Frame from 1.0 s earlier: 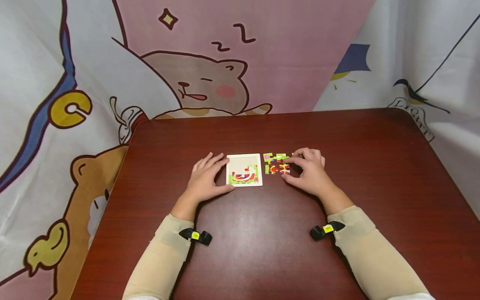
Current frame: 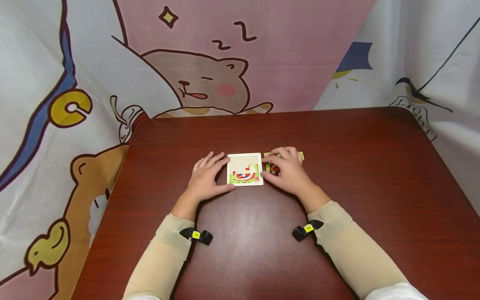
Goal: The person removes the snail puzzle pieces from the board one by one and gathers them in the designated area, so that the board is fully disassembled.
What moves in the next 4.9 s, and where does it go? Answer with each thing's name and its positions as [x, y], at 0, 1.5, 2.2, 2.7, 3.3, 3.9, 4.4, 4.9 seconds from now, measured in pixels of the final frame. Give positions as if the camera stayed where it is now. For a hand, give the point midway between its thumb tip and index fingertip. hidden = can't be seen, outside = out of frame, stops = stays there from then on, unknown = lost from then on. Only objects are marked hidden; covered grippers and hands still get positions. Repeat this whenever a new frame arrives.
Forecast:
cream and green edge puzzle piece with red tab: [252, 168] [251, 168] [251, 168] [261, 165] [288, 164] [302, 167] stops
right hand: [267, 168] [253, 170] [253, 170] [262, 165] [290, 164] [304, 167] stops

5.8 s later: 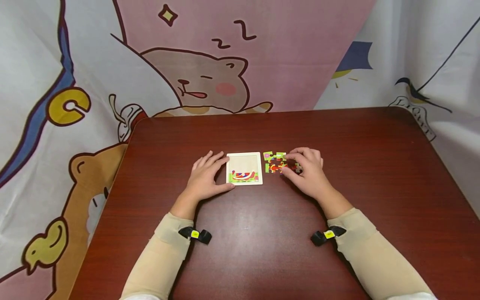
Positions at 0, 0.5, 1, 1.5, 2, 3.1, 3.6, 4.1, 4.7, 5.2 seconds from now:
green corner puzzle piece with snail tail: [233, 177] [233, 177] [233, 177] [234, 177] [233, 177] [234, 177] [234, 177] [238, 177] [255, 181] [271, 182]
right hand: [288, 165] [255, 174] [244, 173] [240, 174] [240, 175] [240, 176] [238, 177] [244, 174] [260, 178] [279, 179]

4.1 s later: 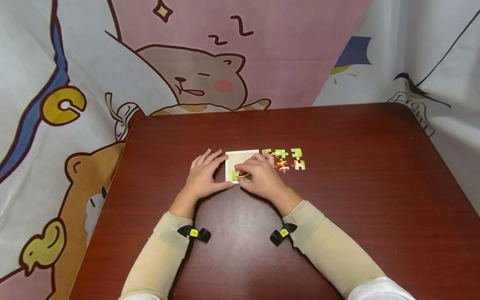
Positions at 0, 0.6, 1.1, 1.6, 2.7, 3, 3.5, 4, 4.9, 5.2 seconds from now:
green corner puzzle piece with snail tail: [237, 175] [254, 179] [270, 180] [271, 181] hidden hidden hidden hidden [270, 181] [270, 181]
red, white and blue striped puzzle piece: [242, 175] [242, 175] [242, 175] [242, 175] [242, 174] [242, 174] [242, 175] [240, 177] [253, 173] [269, 174]
right hand: [242, 172] [259, 176] [278, 177] [278, 179] [248, 176] [248, 176] [248, 177] [247, 175] [259, 175] [275, 175]

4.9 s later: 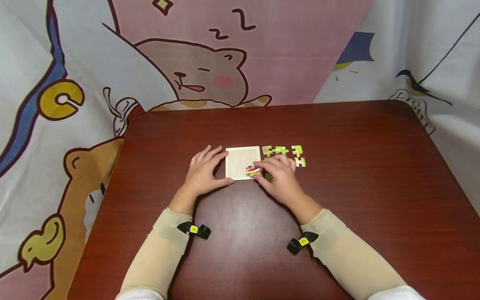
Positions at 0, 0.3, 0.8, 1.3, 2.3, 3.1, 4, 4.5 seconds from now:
red, white and blue striped puzzle piece: [253, 170] [270, 171] [286, 174] [286, 177] [287, 178] hidden hidden hidden
green corner puzzle piece with red patch: [253, 171] [253, 171] [253, 171] [253, 171] [253, 171] [251, 171] [253, 172] [268, 166]
right hand: [259, 172] [275, 172] [293, 176] [293, 178] [286, 174] [258, 170] [261, 171] [275, 164]

